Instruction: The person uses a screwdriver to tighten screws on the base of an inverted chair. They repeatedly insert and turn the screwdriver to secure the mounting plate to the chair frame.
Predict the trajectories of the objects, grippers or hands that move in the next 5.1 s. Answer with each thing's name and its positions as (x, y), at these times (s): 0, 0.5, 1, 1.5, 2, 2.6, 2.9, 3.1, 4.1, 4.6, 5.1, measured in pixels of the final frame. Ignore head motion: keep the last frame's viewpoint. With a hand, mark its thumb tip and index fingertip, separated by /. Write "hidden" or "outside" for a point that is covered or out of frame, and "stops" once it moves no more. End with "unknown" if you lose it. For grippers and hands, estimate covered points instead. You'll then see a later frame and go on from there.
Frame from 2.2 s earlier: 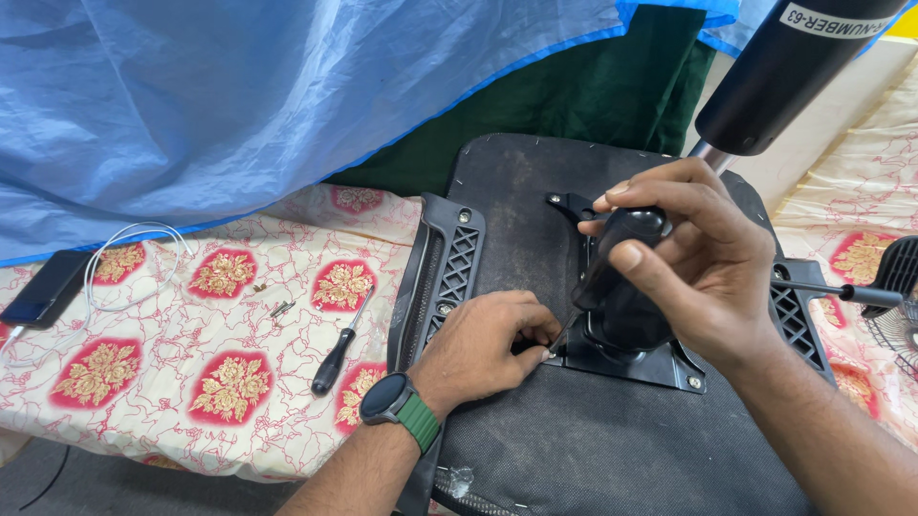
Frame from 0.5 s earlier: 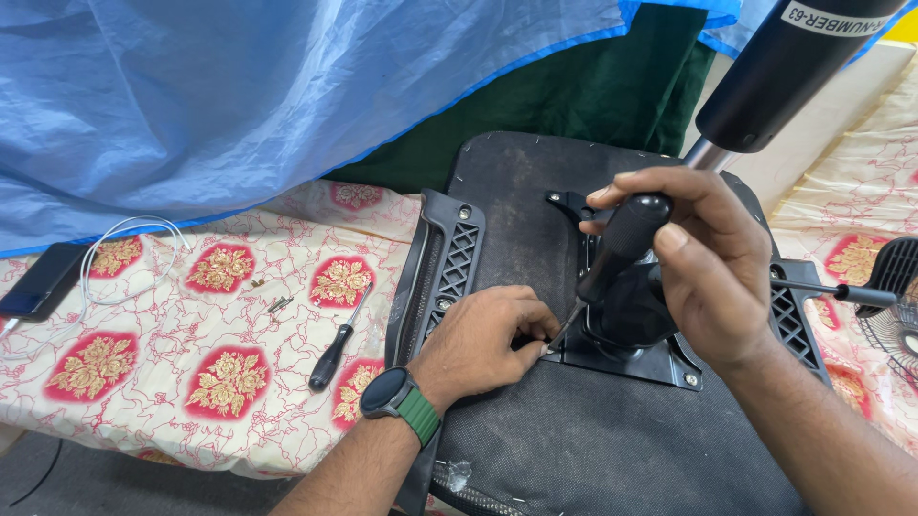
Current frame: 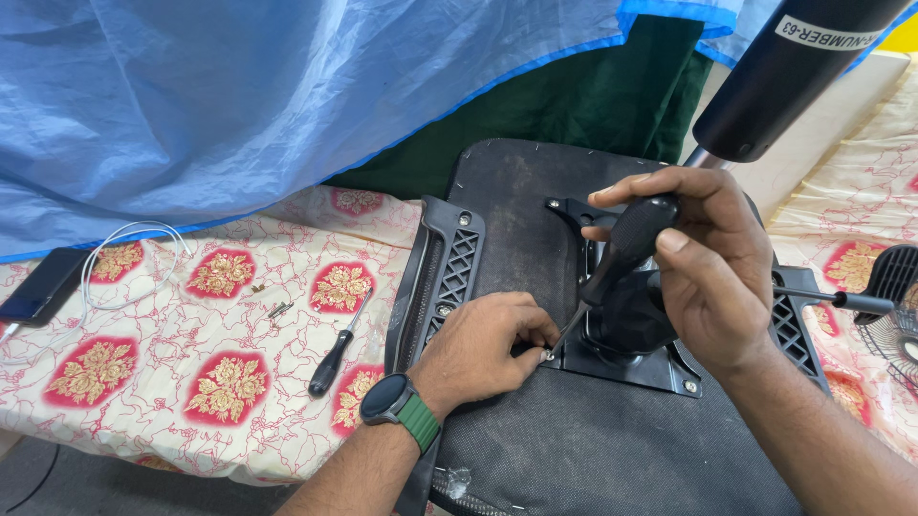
large black-handled screwdriver: (610, 265) (609, 272) (601, 273) (589, 270) (596, 270) (601, 268) stops
right hand: (661, 233)/(653, 188) (601, 251)/(649, 195) (594, 256)/(620, 196) (628, 244)/(615, 187) (640, 244)/(623, 190) (611, 245)/(624, 196) (624, 242)/(623, 185) (611, 236)/(613, 185) (652, 227)/(640, 164) (636, 233)/(626, 165) (634, 236)/(642, 181)

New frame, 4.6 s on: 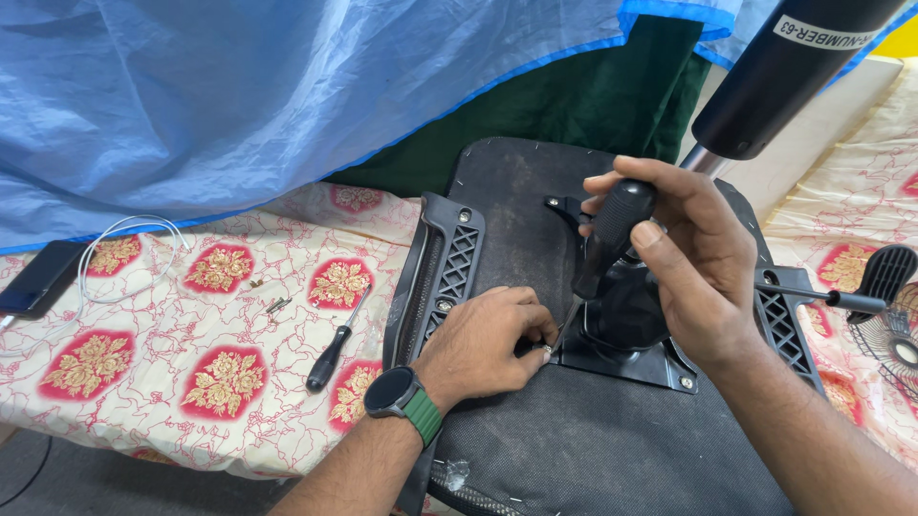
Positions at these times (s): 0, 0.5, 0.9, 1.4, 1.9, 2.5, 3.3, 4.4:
right hand: (639, 231)/(630, 164) (638, 234)/(646, 179) (645, 239)/(651, 191) (648, 239)/(652, 187) (631, 251)/(623, 186) (602, 252)/(622, 182) (639, 228)/(623, 170) (648, 203)/(641, 155)

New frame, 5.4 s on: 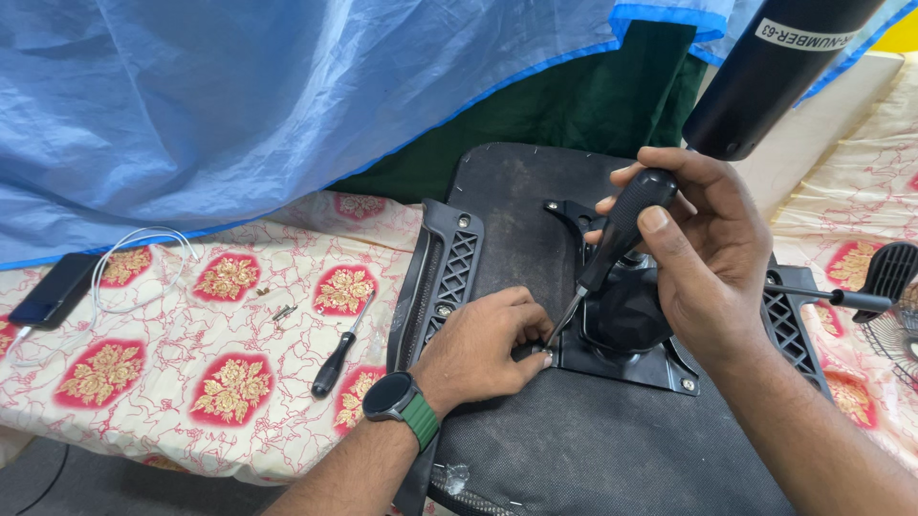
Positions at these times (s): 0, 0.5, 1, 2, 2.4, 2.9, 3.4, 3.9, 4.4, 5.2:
large black-handled screwdriver: (608, 249) (600, 260) (599, 260) (605, 266) stops
right hand: (651, 211)/(648, 159) (615, 232)/(634, 181) (611, 229)/(632, 180) (605, 234)/(633, 190) (608, 235)/(643, 195) (608, 247)/(636, 196) (607, 249)/(634, 197) (596, 262)/(612, 195) (606, 262)/(610, 192) (593, 262)/(614, 190)

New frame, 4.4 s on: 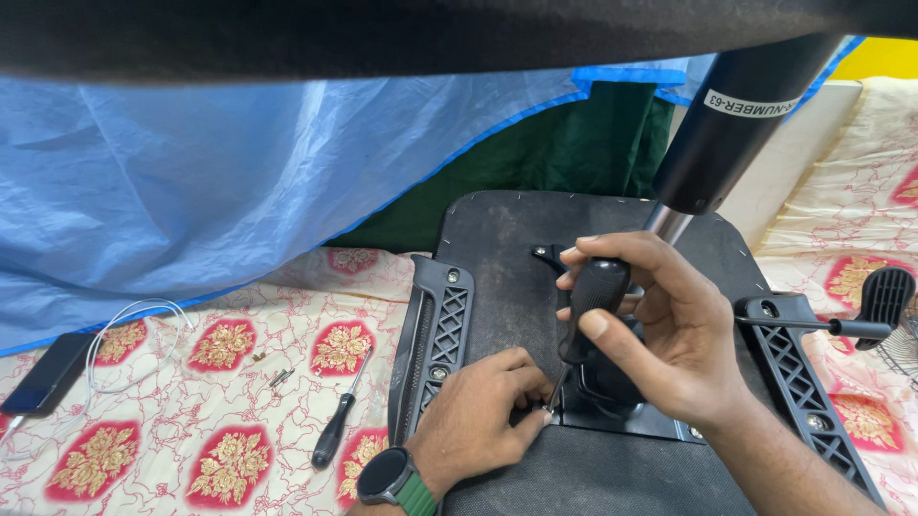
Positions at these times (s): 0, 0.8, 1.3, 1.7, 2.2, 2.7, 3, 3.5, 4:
right hand: (588, 317)/(585, 247) (576, 315)/(589, 244) (603, 316)/(597, 232) (578, 314)/(582, 238) (576, 310)/(585, 250) (567, 304)/(586, 243) (610, 304)/(590, 238) (594, 303)/(595, 240) (570, 310)/(585, 247)

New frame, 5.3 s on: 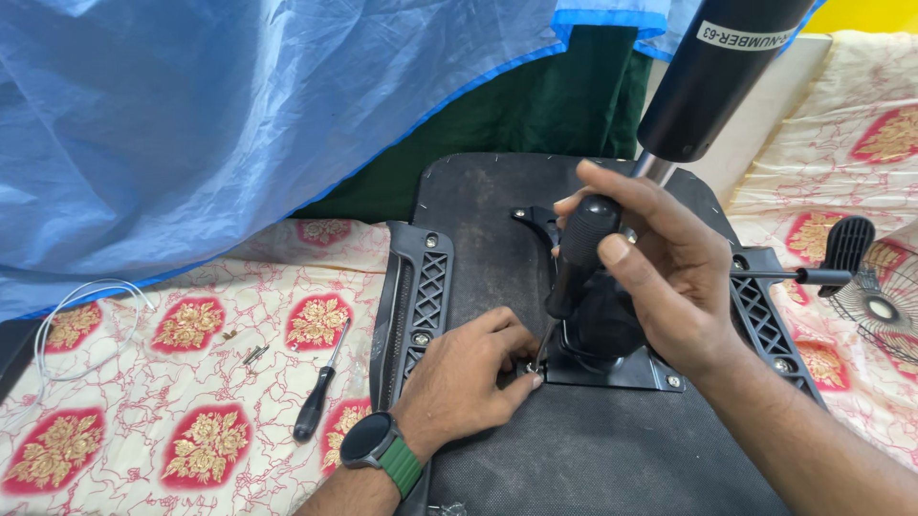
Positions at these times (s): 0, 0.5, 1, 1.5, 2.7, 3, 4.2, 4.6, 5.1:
right hand: (609, 245)/(589, 174) (583, 257)/(582, 175) (577, 263)/(578, 196) (577, 255)/(590, 198) (583, 257)/(578, 193) (587, 272)/(579, 198) (597, 257)/(585, 191) (610, 250)/(579, 189) (580, 258)/(581, 196)

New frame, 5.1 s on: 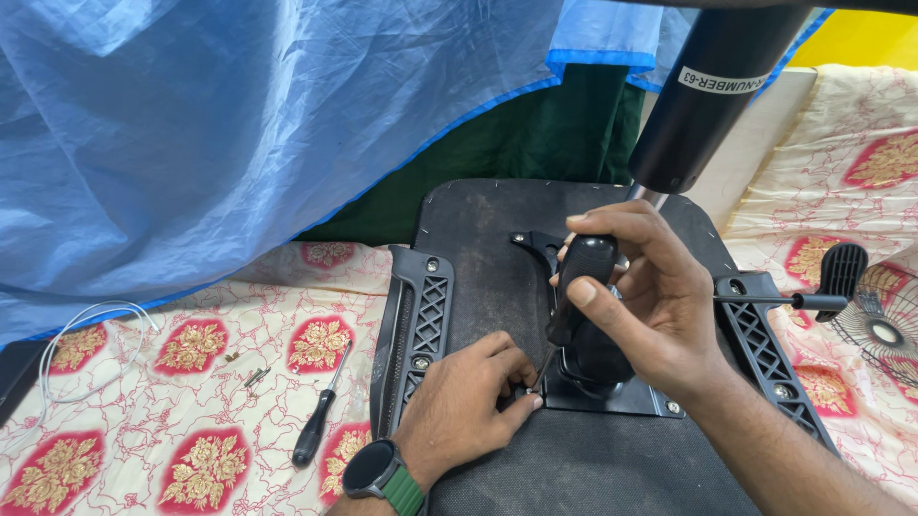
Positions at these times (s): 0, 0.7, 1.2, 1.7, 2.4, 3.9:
large black-handled screwdriver: (572, 305) (569, 299) (571, 304) (565, 306) (567, 304) (581, 285)
right hand: (575, 284)/(576, 224) (580, 286)/(579, 208) (573, 282)/(577, 227) (564, 299)/(580, 226) (558, 296)/(572, 218) (605, 259)/(613, 191)

